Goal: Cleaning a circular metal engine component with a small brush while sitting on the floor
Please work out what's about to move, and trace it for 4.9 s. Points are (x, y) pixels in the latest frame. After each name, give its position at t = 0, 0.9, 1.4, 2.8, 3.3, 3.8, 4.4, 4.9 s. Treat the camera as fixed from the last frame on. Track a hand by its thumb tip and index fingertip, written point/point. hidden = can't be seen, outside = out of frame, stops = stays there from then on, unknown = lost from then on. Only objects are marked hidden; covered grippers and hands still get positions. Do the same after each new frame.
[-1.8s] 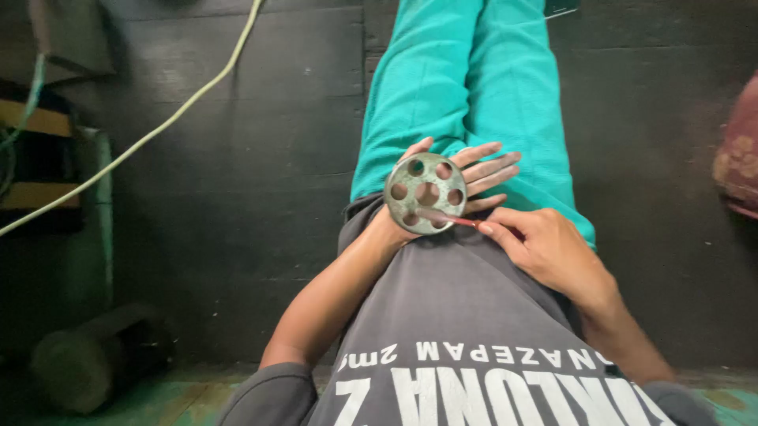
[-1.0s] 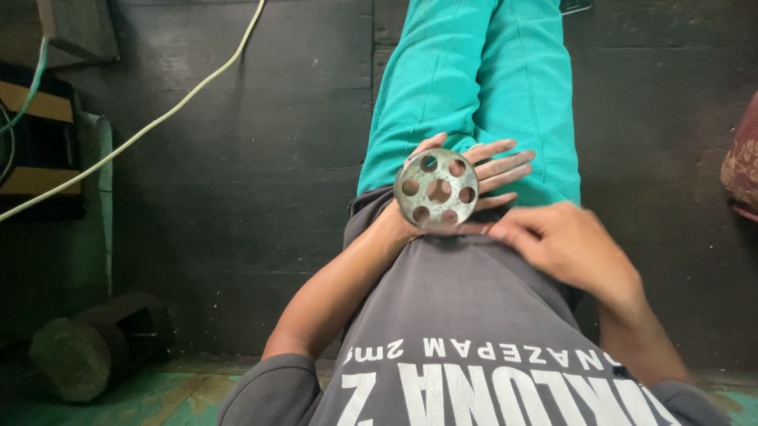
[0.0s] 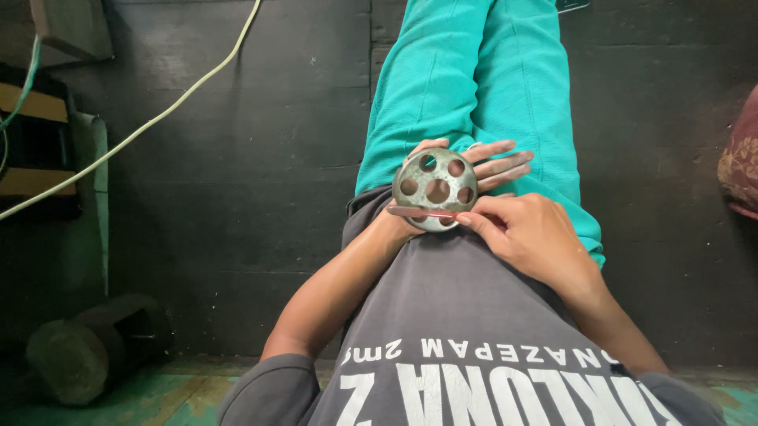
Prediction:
small red-handled brush: (443, 213) (452, 212) (482, 197) (493, 192) (502, 192) stops
left hand: (442, 138)/(514, 142) (456, 147)/(518, 151) (452, 145)/(517, 147) (446, 139)/(516, 143) (442, 138)/(511, 141) (438, 140)/(505, 138) (446, 141)/(517, 132) (445, 141)/(512, 130)
right hand: (465, 220)/(473, 228) (477, 212)/(486, 217) (509, 200)/(520, 206) (511, 205)/(514, 220) (521, 201)/(522, 219) stops

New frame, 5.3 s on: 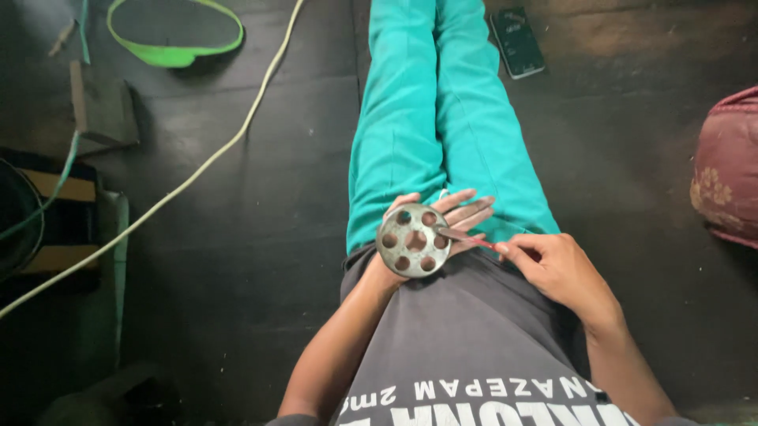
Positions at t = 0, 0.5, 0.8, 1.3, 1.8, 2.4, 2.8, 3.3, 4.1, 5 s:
round metal engine part with holes: (415, 240) (414, 238) (417, 240) (418, 240) (417, 240) (415, 240) (411, 241) (415, 240) (428, 240) (432, 241)
small red-handled brush: (486, 244) (485, 235) (485, 252) (487, 232) (479, 246) (475, 244) (464, 255) (462, 256) (482, 249) (472, 257)
left hand: (411, 193)/(474, 187) (415, 188)/(476, 186) (419, 190)/(480, 189) (419, 189)/(481, 188) (416, 188)/(478, 188) (413, 188)/(474, 187) (411, 189)/(472, 189) (419, 190)/(461, 199) (428, 193)/(469, 200) (432, 193)/(485, 190)
right hand: (506, 251)/(505, 263) (504, 245)/(505, 262) (507, 258)/(509, 271) (504, 245)/(499, 254) (502, 260)/(499, 267) (494, 256)/(495, 267) (486, 265)/(485, 271) (484, 265)/(495, 280) (504, 260)/(505, 271) (491, 265)/(499, 277)

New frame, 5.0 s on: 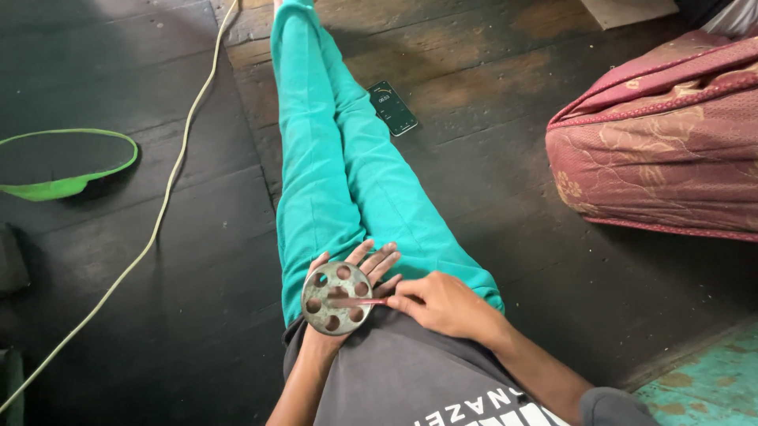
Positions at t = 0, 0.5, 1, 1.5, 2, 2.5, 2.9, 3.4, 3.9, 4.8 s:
round metal engine part with holes: (338, 298) (326, 299) stops
small red-handled brush: (375, 302) (376, 287) (370, 277) (368, 276) (371, 285) (361, 276) (365, 278) (371, 283) (376, 285) (383, 284)
left hand: (326, 254)/(371, 238) (309, 256)/(359, 236) (307, 255)/(359, 237) (305, 258)/(357, 237) (302, 257)/(355, 238) (300, 256)/(356, 236) (301, 256)/(356, 236) (303, 257)/(357, 235) (305, 257)/(357, 234) (302, 256)/(350, 232)
right hand: (393, 304)/(405, 312) (389, 291)/(397, 301) (389, 284)/(405, 298) (385, 283)/(408, 299) (389, 287)/(408, 304) (373, 276)/(392, 297) (375, 281)/(403, 302) (382, 284)/(411, 306) (389, 284)/(417, 310) (394, 285)/(422, 305)

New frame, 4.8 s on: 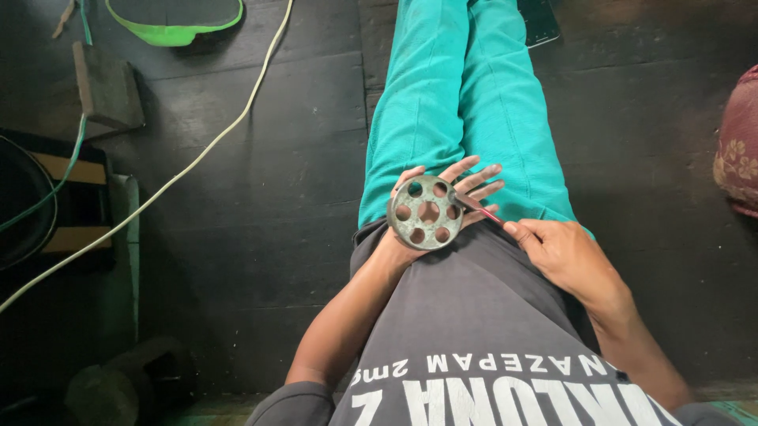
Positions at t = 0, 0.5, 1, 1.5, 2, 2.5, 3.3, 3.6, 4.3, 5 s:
round metal engine part with holes: (426, 213) (424, 212) (425, 211) (426, 212) (427, 216) (429, 215) (441, 215) (442, 215) (430, 217) (429, 215)
small red-handled brush: (494, 219) (490, 214) (522, 326) (524, 340) (527, 356) (531, 377) (501, 226) (483, 234) (497, 211) (494, 218)
left hand: (419, 164)/(478, 153) (422, 169)/(475, 158) (419, 165)/(477, 154) (421, 167)/(480, 155) (423, 168)/(481, 157) (426, 168)/(485, 158) (433, 166)/(497, 154) (439, 165)/(501, 153) (421, 169)/(485, 154) (416, 168)/(484, 155)
right hand: (509, 224)/(530, 254) (508, 222)/(515, 239) (565, 385)/(529, 321) (565, 413)/(548, 403) (545, 408)/(533, 400) (603, 412)/(535, 346) (526, 232)/(530, 251) (506, 239)/(519, 255) (522, 224)/(522, 241) (519, 230)/(514, 243)

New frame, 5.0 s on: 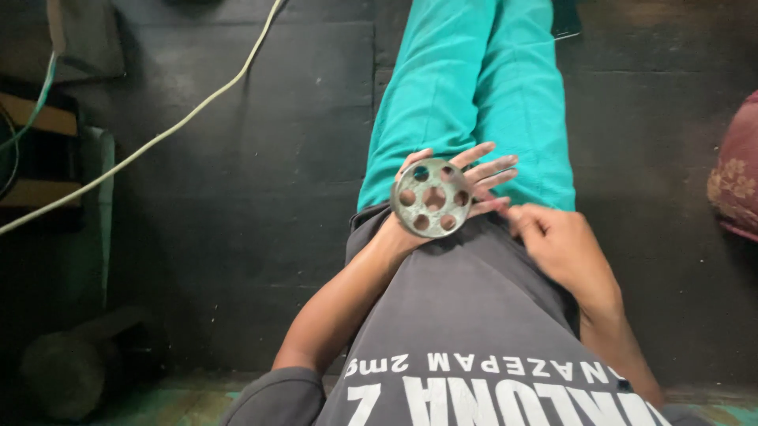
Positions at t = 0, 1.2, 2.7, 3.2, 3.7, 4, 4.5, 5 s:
right hand: (521, 220)/(513, 233) (512, 206)/(510, 230) (525, 219)/(521, 240) (516, 214)/(517, 241) (520, 219)/(523, 250) (524, 222)/(527, 247) (520, 221)/(521, 244) (515, 214)/(516, 241)

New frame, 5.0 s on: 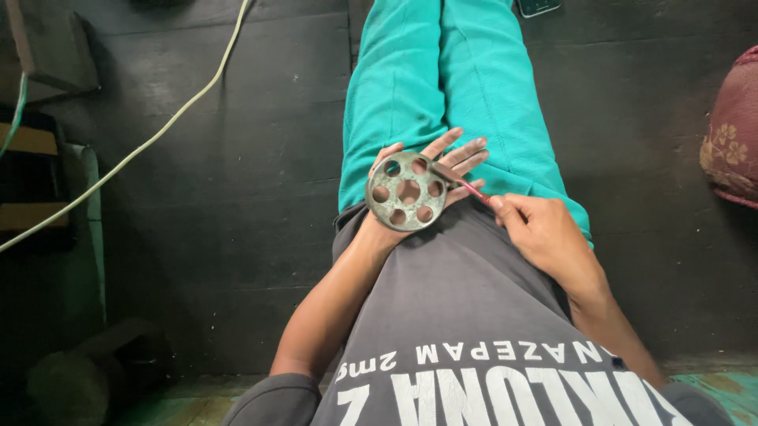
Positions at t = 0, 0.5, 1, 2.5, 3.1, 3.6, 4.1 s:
right hand: (500, 203)/(504, 230) (495, 213)/(507, 238) (502, 203)/(507, 229) (503, 206)/(514, 234) (487, 198)/(498, 225) (488, 198)/(498, 225) (482, 192)/(495, 222)

